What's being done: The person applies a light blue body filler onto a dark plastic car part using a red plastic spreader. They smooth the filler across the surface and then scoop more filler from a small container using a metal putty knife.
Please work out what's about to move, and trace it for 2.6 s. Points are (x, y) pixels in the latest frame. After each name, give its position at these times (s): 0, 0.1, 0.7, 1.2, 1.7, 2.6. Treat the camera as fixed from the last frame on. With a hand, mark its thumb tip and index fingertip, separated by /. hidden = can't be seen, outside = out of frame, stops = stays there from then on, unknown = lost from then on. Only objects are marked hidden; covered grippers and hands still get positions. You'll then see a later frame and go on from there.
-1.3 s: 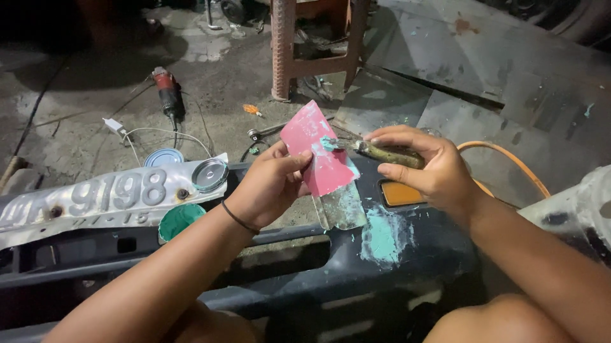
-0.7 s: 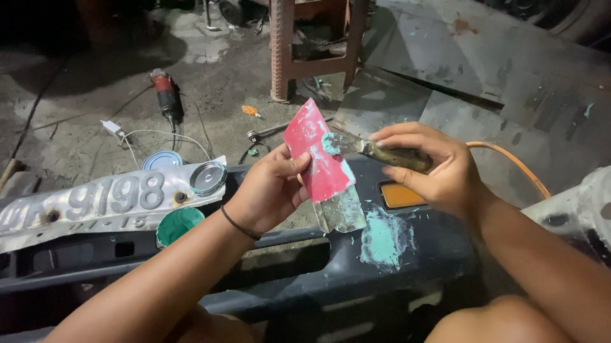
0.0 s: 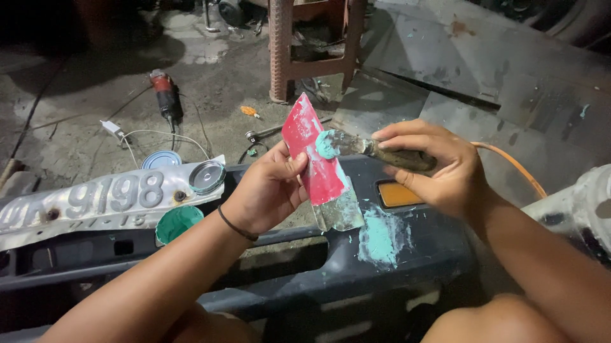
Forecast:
red plastic spreader: (313, 150) (310, 149) (299, 137) (234, 133) (277, 155) (239, 113)
wood-handled metal putty knife: (384, 152) (384, 149) (370, 139) (329, 165) (304, 187) (260, 225)
left hand: (306, 153)/(312, 142) (304, 152)/(312, 140) (293, 147)/(291, 129) (226, 149)/(223, 124) (266, 162)/(267, 146) (234, 128)/(230, 114)
right hand: (383, 168)/(382, 149) (384, 168)/(382, 147) (376, 150)/(375, 131) (332, 158)/(325, 156) (293, 200)/(293, 190) (259, 234)/(262, 226)

